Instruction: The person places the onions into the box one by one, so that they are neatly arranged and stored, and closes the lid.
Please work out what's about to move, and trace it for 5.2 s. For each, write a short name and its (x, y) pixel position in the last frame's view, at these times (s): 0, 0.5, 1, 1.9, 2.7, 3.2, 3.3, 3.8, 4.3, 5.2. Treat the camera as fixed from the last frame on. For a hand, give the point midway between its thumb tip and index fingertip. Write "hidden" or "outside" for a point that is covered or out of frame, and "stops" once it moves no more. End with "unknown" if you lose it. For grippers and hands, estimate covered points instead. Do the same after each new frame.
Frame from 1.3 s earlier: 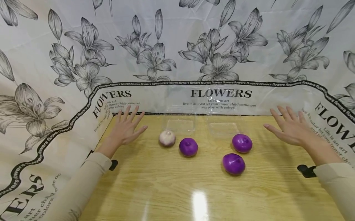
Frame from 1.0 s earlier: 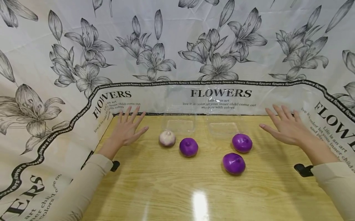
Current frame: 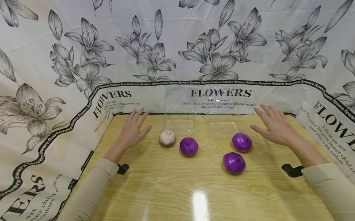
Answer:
small purple onion: (189, 147) (189, 147) (189, 147) (189, 147) (189, 147) (189, 147) (189, 147) (188, 146) (187, 147) (189, 139)
left hand: (155, 118) (157, 118) (159, 118) (161, 117) (164, 119) (166, 122) (166, 122) stops
right hand: (257, 117) (250, 118) (239, 121) (217, 126) (202, 134) (197, 138) (197, 139) (193, 142) (192, 143) (193, 135)

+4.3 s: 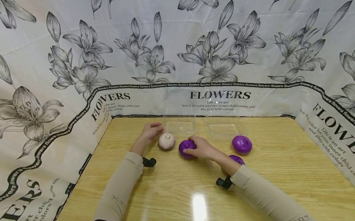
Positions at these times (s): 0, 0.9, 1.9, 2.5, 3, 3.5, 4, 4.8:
small purple onion: (187, 149) (188, 142) (181, 126) (178, 124) (175, 122) (173, 122) (171, 122) (171, 124)
right hand: (191, 145) (192, 137) (186, 122) (182, 120) (180, 118) (178, 118) (176, 119) (176, 120)

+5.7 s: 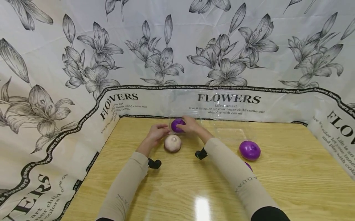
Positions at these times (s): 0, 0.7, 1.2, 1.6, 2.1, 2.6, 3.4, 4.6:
right hand: (185, 121) (187, 121) (188, 125) (185, 131) (182, 138) (179, 140) (176, 141) (181, 140)

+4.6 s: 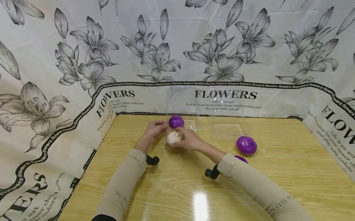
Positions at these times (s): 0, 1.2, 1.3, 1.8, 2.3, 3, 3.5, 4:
white onion: (175, 139) (184, 128) (185, 127) (189, 124) (189, 121) stops
right hand: (179, 137) (190, 127) (190, 126) (193, 123) (193, 119) (194, 118) (193, 118) (192, 121)

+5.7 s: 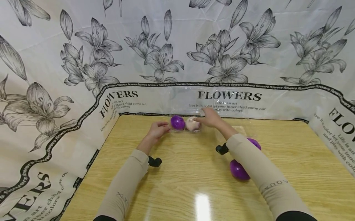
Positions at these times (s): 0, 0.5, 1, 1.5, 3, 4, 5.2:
clear plastic box's hinged lid: (186, 100) (186, 100) (186, 100) (186, 101) (187, 109) (186, 119) (186, 123)
right hand: (203, 113) (208, 102) (207, 100) (205, 99) (208, 111) (209, 121) (207, 130)

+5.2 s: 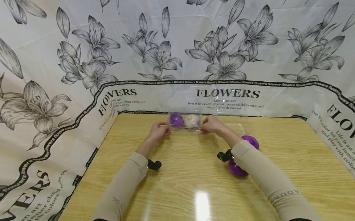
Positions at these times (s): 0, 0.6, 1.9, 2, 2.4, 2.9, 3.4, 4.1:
left hand: (174, 124) (174, 124) (173, 123) (172, 123) (171, 123) (175, 122) (193, 123) (209, 125)
right hand: (206, 128) (206, 127) (209, 125) (209, 124) (211, 122) (221, 124) (241, 126) (259, 135)

